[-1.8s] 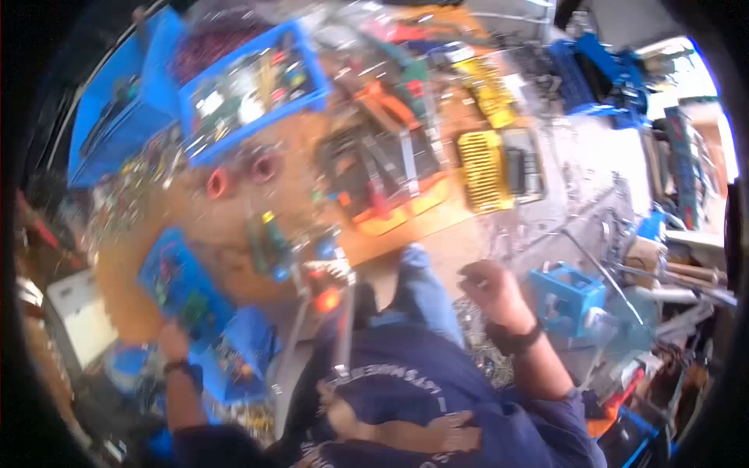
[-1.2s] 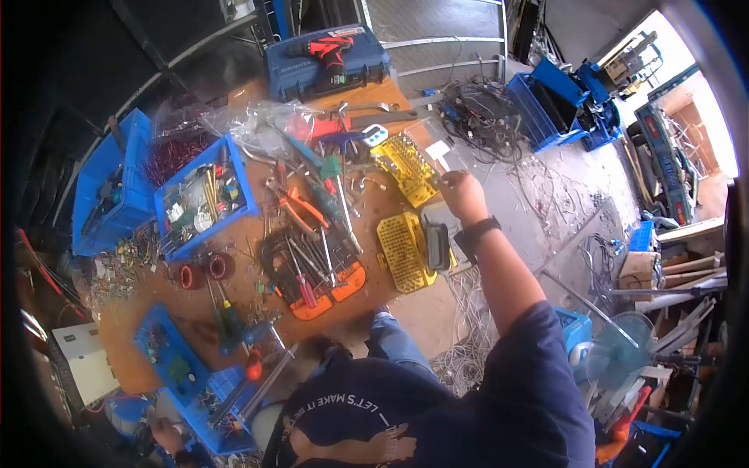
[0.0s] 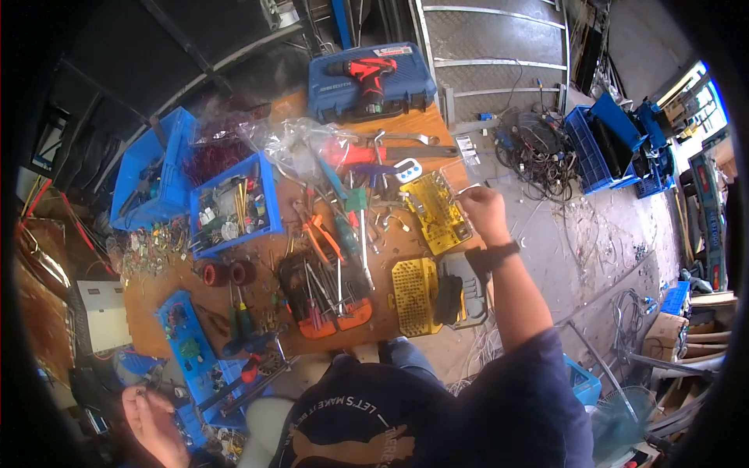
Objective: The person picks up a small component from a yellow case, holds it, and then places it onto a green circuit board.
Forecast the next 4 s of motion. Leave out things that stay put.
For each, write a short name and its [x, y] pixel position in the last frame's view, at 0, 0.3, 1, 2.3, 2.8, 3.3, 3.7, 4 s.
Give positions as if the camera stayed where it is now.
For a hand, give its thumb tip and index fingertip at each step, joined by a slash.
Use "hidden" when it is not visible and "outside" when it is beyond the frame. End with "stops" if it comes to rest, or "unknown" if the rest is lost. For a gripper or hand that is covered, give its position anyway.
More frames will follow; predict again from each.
small silver socket: [142, 394] [202, 325] [337, 301] hidden hidden hidden hidden hidden
small silver socket: [458, 198] [497, 223] [343, 296] [241, 384] [229, 404] [216, 413] [163, 421] hidden
left hand: [139, 397]/[139, 386] [201, 335]/[198, 321] [332, 280]/[340, 277] [246, 389]/[239, 377] [239, 407]/[233, 397] [225, 416]/[217, 406] [168, 423]/[159, 411] [154, 410]/[153, 400]
right hand: [464, 198]/[463, 200] [510, 227]/[491, 217] [354, 319]/[352, 300] [459, 211]/[461, 210] [460, 208]/[462, 210] [470, 199]/[477, 201] [488, 240]/[491, 234] [475, 268]/[476, 257]

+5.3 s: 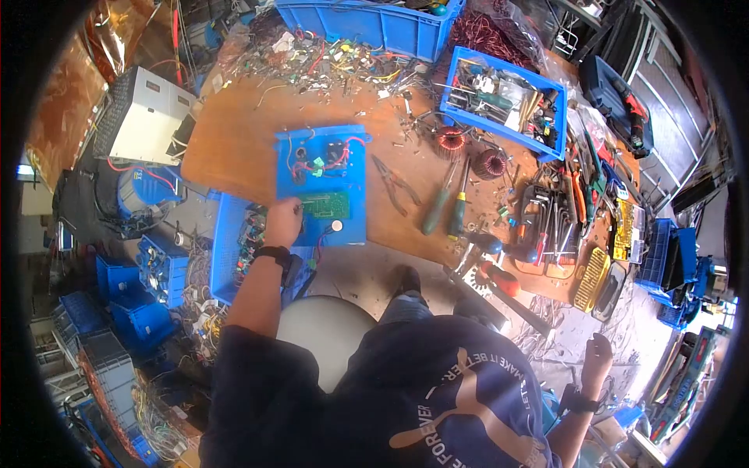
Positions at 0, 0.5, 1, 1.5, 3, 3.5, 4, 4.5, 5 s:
small silver socket: [298, 208] [302, 204] hidden hidden hidden [646, 273] [679, 281] [664, 264] [648, 240]
left hand: [298, 209]/[298, 203] [302, 209]/[299, 207] [301, 210]/[300, 205] [300, 208]/[297, 207] [294, 179]/[291, 178] [647, 277]/[645, 269] [677, 277]/[672, 276] [671, 283]/[677, 260] [630, 284]/[619, 270]
right hand: [593, 343]/[597, 335] [586, 343]/[589, 335] [574, 351]/[577, 344] [570, 348]/[573, 341] [577, 344]/[583, 334] [661, 299]/[679, 278] [679, 291]/[688, 280] [663, 266]/[666, 261] [648, 241]/[645, 240]

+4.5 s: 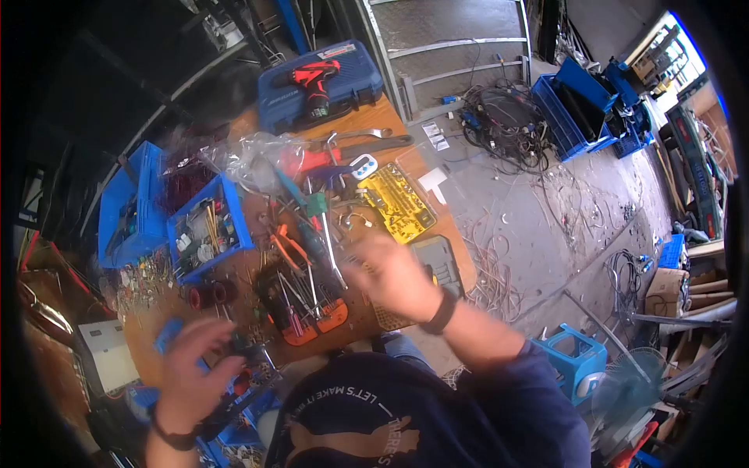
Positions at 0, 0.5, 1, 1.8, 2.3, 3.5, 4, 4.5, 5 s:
small silver socket: [355, 262] [430, 182] hidden hidden hidden hidden hidden hidden hidden
left hand: [234, 364]/[229, 329] [137, 412]/[136, 407] [154, 448]/[153, 447] [165, 439]/[164, 441] [174, 442]/[173, 441] [173, 441]/[172, 441] [178, 443]/[177, 442] stops
right hand: [352, 269]/[351, 257] [426, 185]/[430, 184] [413, 190]/[419, 195] [415, 191]/[419, 195] [413, 194]/[419, 195] [421, 191]/[422, 191] [415, 192]/[417, 190] [413, 193]/[419, 192] [415, 196]/[419, 199]

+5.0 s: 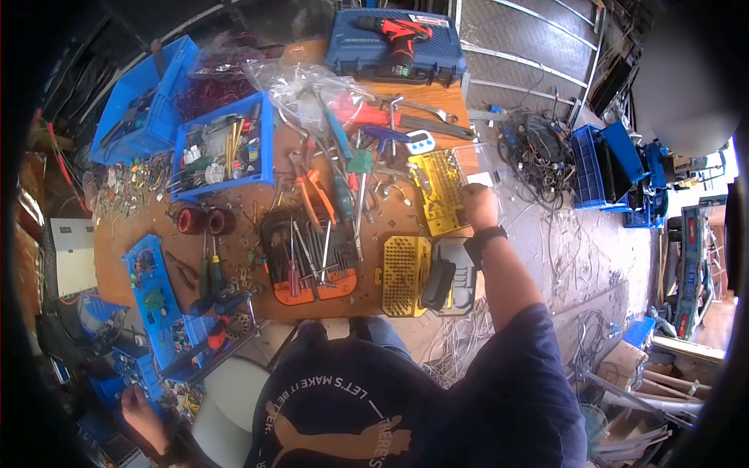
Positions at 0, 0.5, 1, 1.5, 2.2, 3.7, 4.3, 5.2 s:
left hand: [135, 389]/[133, 387] [134, 386]/[134, 386] [135, 389]/[135, 390] [133, 391]/[132, 390] [131, 385]/[131, 385] [178, 395]/[179, 397] [178, 392]/[177, 392] [179, 390]/[180, 391]
right hand: [464, 192]/[465, 196] [464, 191]/[464, 195] [465, 195]/[464, 195] [464, 191]/[466, 192] [484, 193]/[481, 190] [460, 192]/[464, 194] [465, 189]/[465, 195] [459, 189]/[463, 187]

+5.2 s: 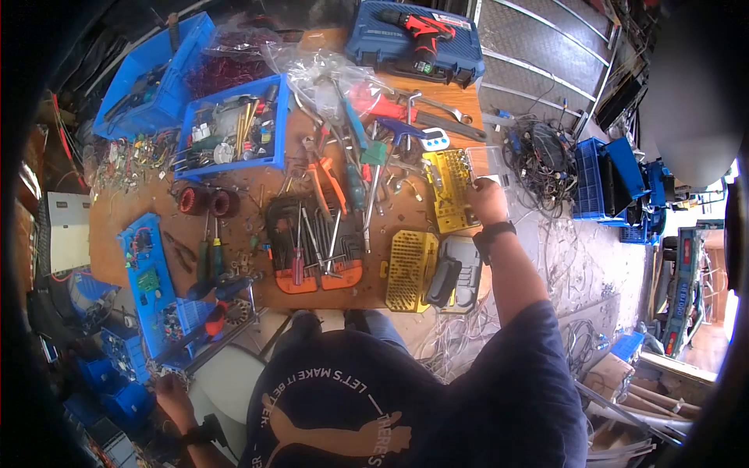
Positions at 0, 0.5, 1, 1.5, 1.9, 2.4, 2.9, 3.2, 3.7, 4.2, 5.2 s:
small silver socket: hidden hidden hidden hidden [472, 181] [484, 202] [200, 403] [130, 418] [115, 346] [104, 331] [136, 286]
left hand: [172, 376]/[172, 378] [173, 382]/[172, 381] [176, 382]/[176, 381] [178, 379]/[178, 378] [175, 379]/[174, 379] [121, 374]/[118, 369] [152, 443]/[127, 420] [133, 425]/[119, 416] [118, 350]/[114, 346] [106, 332]/[101, 329] [137, 288]/[136, 285]
right hand: [471, 189]/[473, 188] [473, 185]/[473, 188] [471, 188]/[473, 186] [472, 185]/[473, 186] [473, 182]/[476, 182] [505, 201]/[488, 194] [212, 412]/[195, 393] [141, 420]/[128, 407] [174, 389]/[161, 376] [183, 362]/[181, 348] [261, 355]/[259, 340]

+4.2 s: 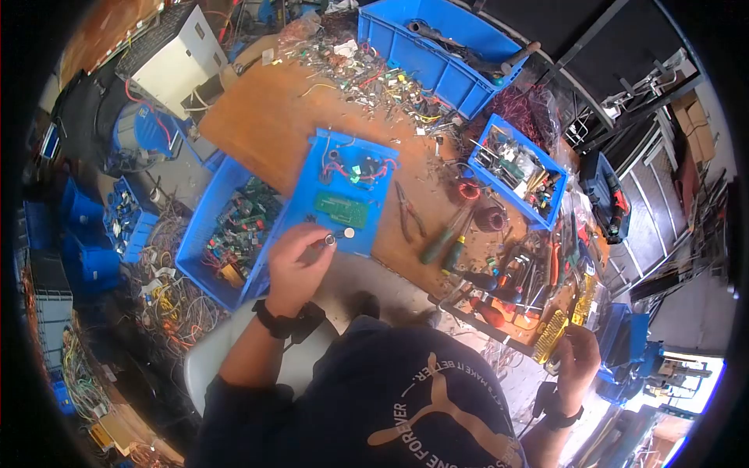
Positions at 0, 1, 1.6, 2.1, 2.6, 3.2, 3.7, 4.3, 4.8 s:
small silver socket: [330, 240] [321, 202] [320, 203] [329, 200] hidden hidden hidden hidden hidden
left hand: [330, 243]/[328, 233] [322, 205]/[320, 199] [321, 207]/[318, 201] [331, 202]/[321, 201] [318, 208]/[309, 208] [320, 207]/[318, 203] [318, 205]/[320, 202] [325, 204]/[326, 201] [319, 205]/[316, 200]
right hand: [565, 341]/[572, 331] [554, 351]/[558, 341] [549, 350]/[551, 343] [546, 354]/[548, 346] [547, 353]/[549, 346] [542, 355]/[544, 348] [537, 360]/[539, 354] [525, 370]/[527, 364] [524, 372]/[527, 366]

